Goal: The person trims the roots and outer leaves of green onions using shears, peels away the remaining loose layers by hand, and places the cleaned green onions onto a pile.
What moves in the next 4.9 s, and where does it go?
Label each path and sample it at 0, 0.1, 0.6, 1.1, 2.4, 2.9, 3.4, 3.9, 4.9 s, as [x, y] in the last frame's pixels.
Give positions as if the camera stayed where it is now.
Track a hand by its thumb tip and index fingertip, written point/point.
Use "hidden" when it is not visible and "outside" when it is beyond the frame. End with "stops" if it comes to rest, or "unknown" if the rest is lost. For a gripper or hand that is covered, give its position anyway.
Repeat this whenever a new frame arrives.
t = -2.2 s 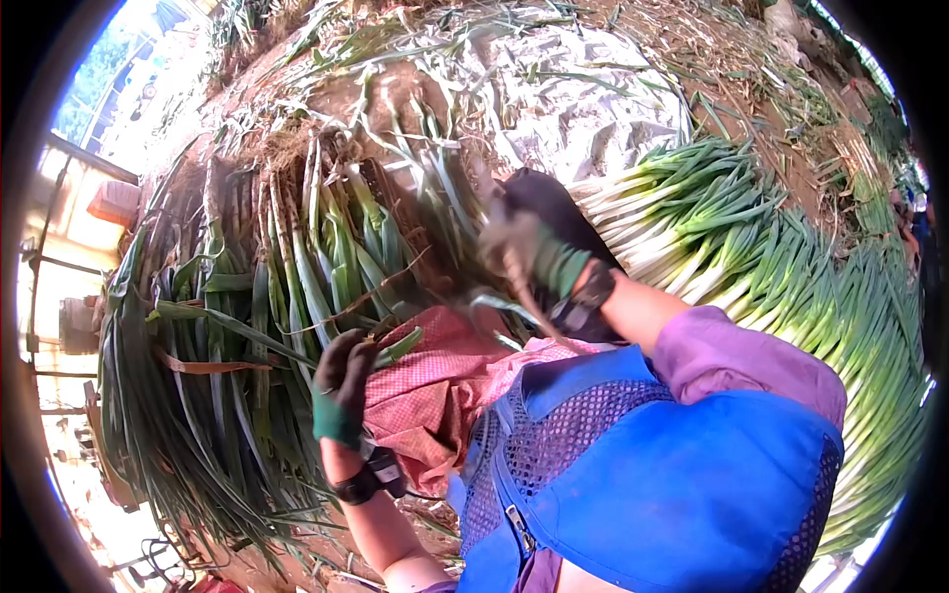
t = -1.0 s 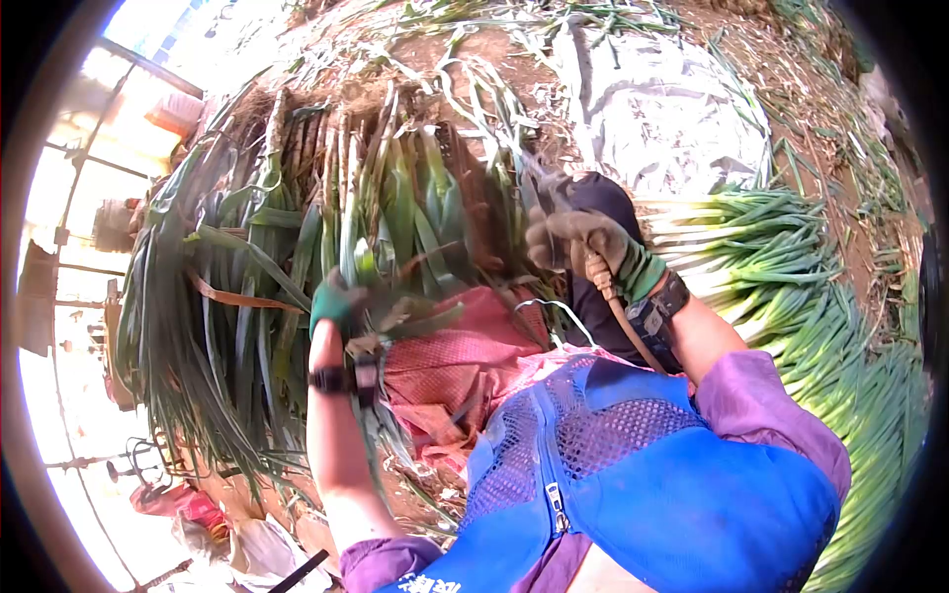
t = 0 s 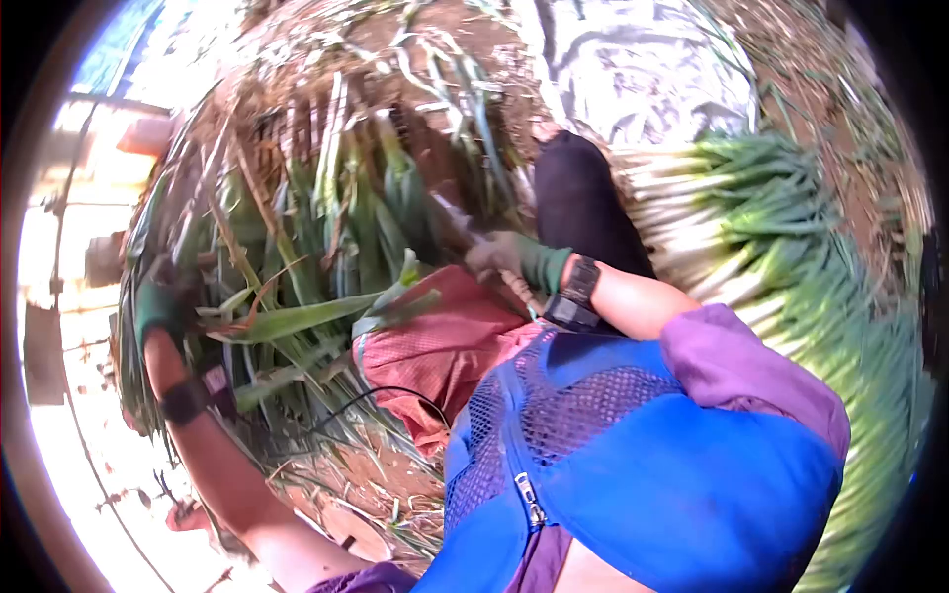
metal trimming tool with hose: [466, 230] [468, 232] [465, 263] [450, 284] [401, 234] [388, 226] [428, 252] [409, 209] [433, 254]
long green onion: [181, 252] [250, 248] [399, 262] [350, 265] [383, 285] [385, 293] [380, 290] [400, 285] [413, 257]
left hand: [197, 271]/[190, 259] [261, 279]/[253, 270] [402, 268]/[397, 268] [365, 275]/[366, 274] [399, 297]/[390, 291] [410, 314]/[410, 310] [403, 298]/[406, 300] [424, 303]/[408, 309] [315, 291]/[308, 281]
right hand: [470, 258]/[477, 265] [470, 261]/[477, 268] [483, 300]/[493, 286] [483, 324]/[475, 297] [419, 259]/[431, 242] [407, 252]/[418, 233] [444, 277]/[454, 258] [419, 234]/[436, 220] [445, 284]/[457, 269]

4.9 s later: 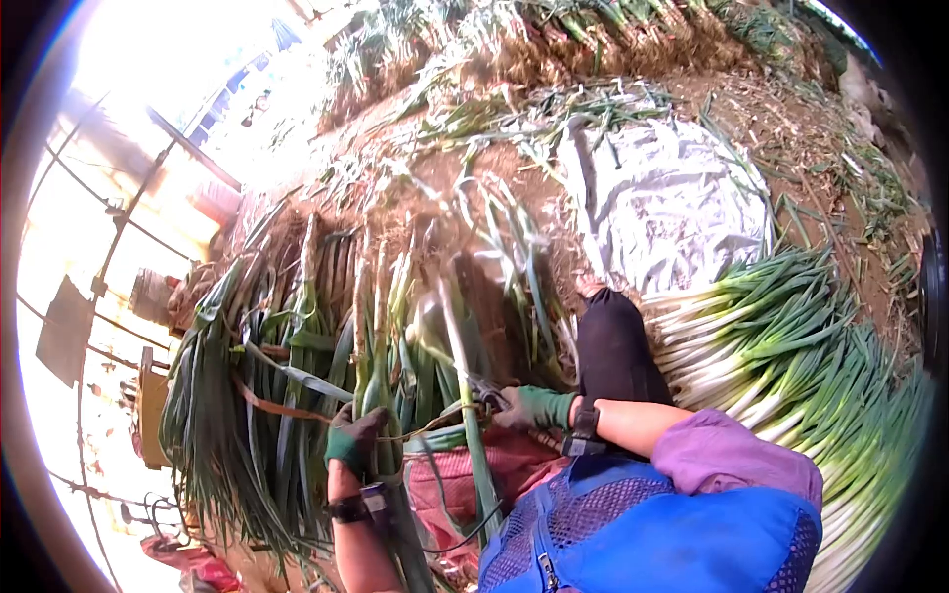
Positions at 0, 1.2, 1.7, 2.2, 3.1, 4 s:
metal trimming tool with hose: [486, 394] [485, 420] [456, 367] [447, 345] [455, 358] [493, 367]
slender green onion: [377, 393] [418, 381] [425, 386] [425, 385] [435, 396] [432, 384]
left hand: [383, 409]/[375, 399] [419, 389]/[421, 392] [431, 395]/[430, 401] [428, 399]/[430, 405] [436, 430]/[433, 441] [353, 346]/[370, 351]
right hand: [494, 421]/[505, 409] [498, 443]/[507, 429] [464, 391]/[477, 383] [453, 368]/[465, 358] [461, 382]/[466, 368] [495, 389]/[507, 377]

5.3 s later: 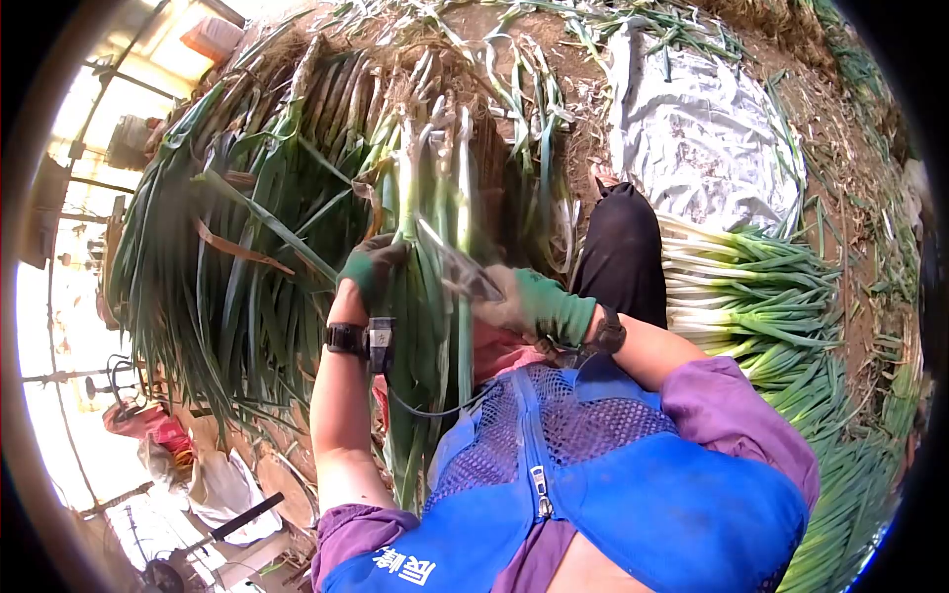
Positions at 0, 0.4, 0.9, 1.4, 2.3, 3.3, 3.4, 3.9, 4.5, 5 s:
metal trimming tool with hose: [470, 276] [455, 243] [450, 234] [445, 177] [478, 226] [504, 269] [500, 267] [481, 239] [472, 191] [481, 197]
thick green onion: [406, 222] [414, 221] [401, 212] [411, 230] [423, 213] [434, 206] stops
left hand: [408, 242]/[411, 238] [415, 242]/[412, 242] [399, 241]/[401, 238] [413, 260]/[413, 261] [416, 248]/[402, 231] [455, 248]/[431, 229] [452, 239]/[436, 232] [443, 236]/[426, 241] [454, 259]/[442, 255] [442, 241]/[446, 250]
right hand: [480, 309]/[494, 298] [457, 272]/[474, 256] [453, 266]/[472, 268] [442, 206]/[460, 200] [476, 254]/[498, 252] [507, 300]/[521, 289] [506, 300]/[519, 289] [485, 270]/[504, 261] [471, 212]/[488, 215] [480, 221]/[498, 223]

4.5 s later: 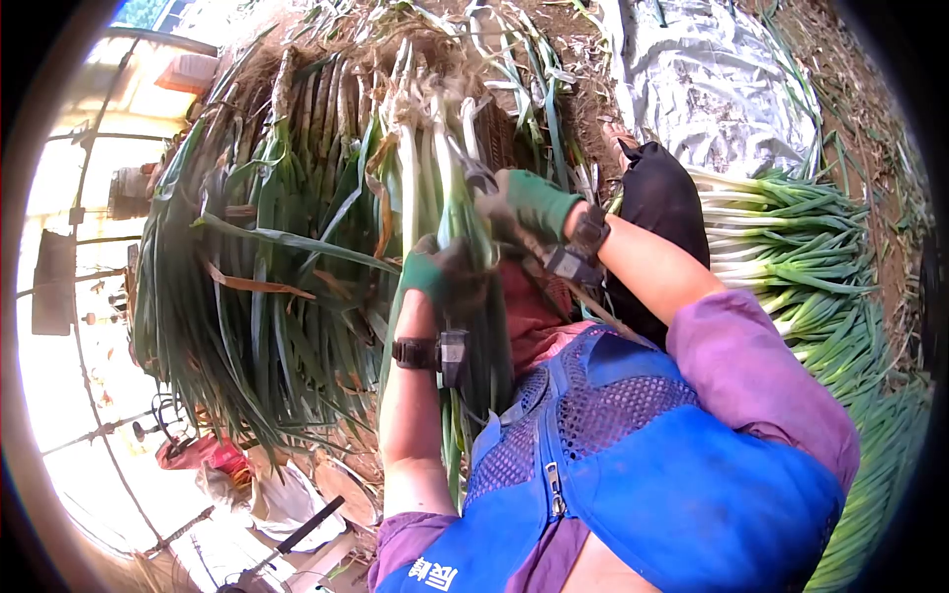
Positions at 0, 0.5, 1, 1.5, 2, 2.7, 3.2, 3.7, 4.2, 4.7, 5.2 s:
metal trimming tool with hose: [480, 179] [491, 186] [460, 153] [454, 190] [484, 286] [443, 304] [434, 234] [418, 207] [511, 177] hidden hidden
slender green onion: [454, 208] [459, 226] [481, 232] [468, 252] [468, 252] [468, 252] [468, 252] [468, 252] [468, 252] [468, 252] hidden
thick green onion: [409, 234] [409, 234] [409, 234] [407, 257] [354, 266] [361, 259] [389, 261] [395, 303] [391, 292] [425, 252] hidden
left hand: [475, 254]/[462, 251] [457, 241]/[464, 248] [467, 255]/[468, 261] [458, 258]/[443, 246] [344, 276]/[334, 277] [374, 259]/[362, 255] [405, 258]/[390, 254] [426, 288]/[419, 266] [405, 268]/[409, 263] [445, 255]/[444, 243] [450, 225]/[431, 232]
right hand: [484, 203]/[503, 201] [494, 213]/[515, 208] [469, 178]/[476, 179] [468, 221]/[482, 208] [505, 323]/[516, 303] [483, 337]/[494, 315] [447, 270]/[464, 255] [427, 237]/[446, 221] [510, 217]/[532, 197] [483, 236]/[480, 221] [534, 139]/[527, 117]

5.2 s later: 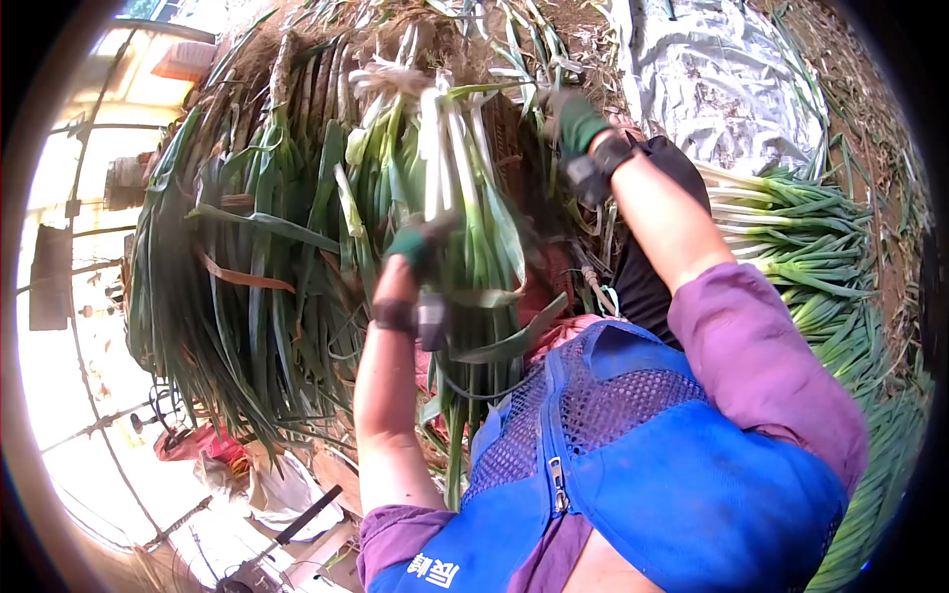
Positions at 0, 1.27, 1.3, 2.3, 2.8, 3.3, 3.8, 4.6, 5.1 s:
bunch of green onions: [460, 215] [415, 267] [413, 263] [440, 317] [426, 338] [419, 360] [436, 333] [450, 326] [455, 330]
loose onion skins and leaves: hidden hidden hidden hidden [514, 231] [639, 74] hidden hidden hidden
left hand: [455, 216]/[434, 222] [409, 279]/[413, 250] [410, 278]/[413, 249] [459, 389]/[466, 316] [452, 399]/[449, 343] [447, 409]/[435, 380] [465, 368]/[436, 329] [447, 351]/[429, 340] [444, 355]/[434, 341]
right hand: [542, 129]/[535, 107] [442, 197]/[428, 198] [439, 207]/[426, 205] [470, 104]/[463, 100] [489, 130]/[479, 128] outside [510, 97]/[486, 90] [492, 195]/[473, 181] [509, 254]/[523, 216]

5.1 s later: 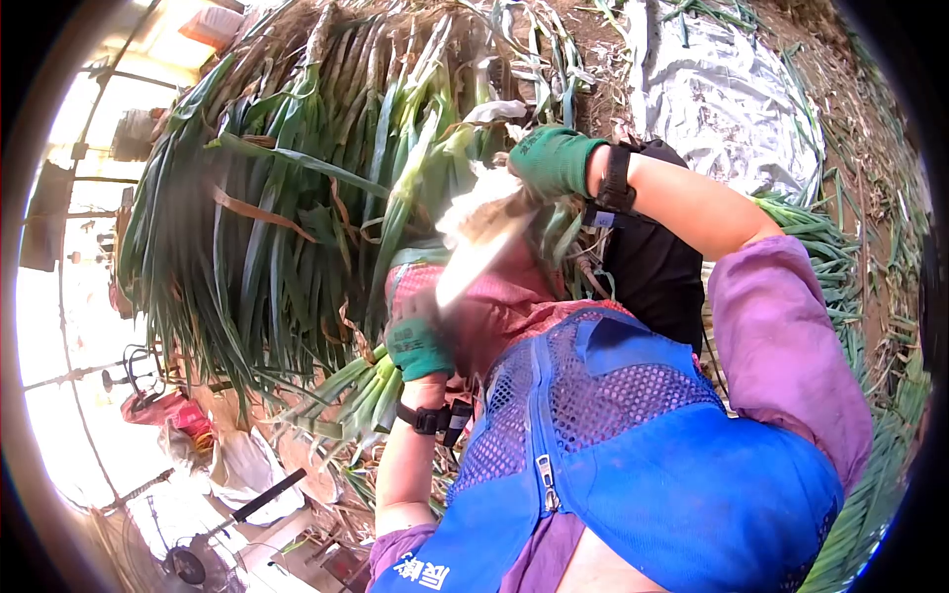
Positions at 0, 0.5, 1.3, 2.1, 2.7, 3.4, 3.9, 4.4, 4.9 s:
bunch of green onions: [455, 282] [451, 286] [194, 384] [169, 477] [191, 408] [217, 380] [150, 349] [382, 256] [644, 56]
torn green onion leaf: hidden hidden hidden hidden [292, 345] [276, 333] [531, 310] hidden hidden
left hand: [439, 310]/[431, 293] [439, 311]/[427, 290] [182, 390]/[183, 323] [127, 494]/[110, 451] [129, 455]/[116, 390] [148, 366]/[141, 297] [140, 320]/[144, 324] [365, 283]/[349, 251] [678, 97]/[741, 25]
right hand: [518, 209]/[533, 180] [537, 108]/[532, 108] [450, 48]/[437, 13] [478, 325]/[473, 316] [328, 373]/[315, 347] [292, 330]/[289, 327] [529, 253]/[522, 253] [476, 222]/[412, 147] [685, 192]/[703, 166]

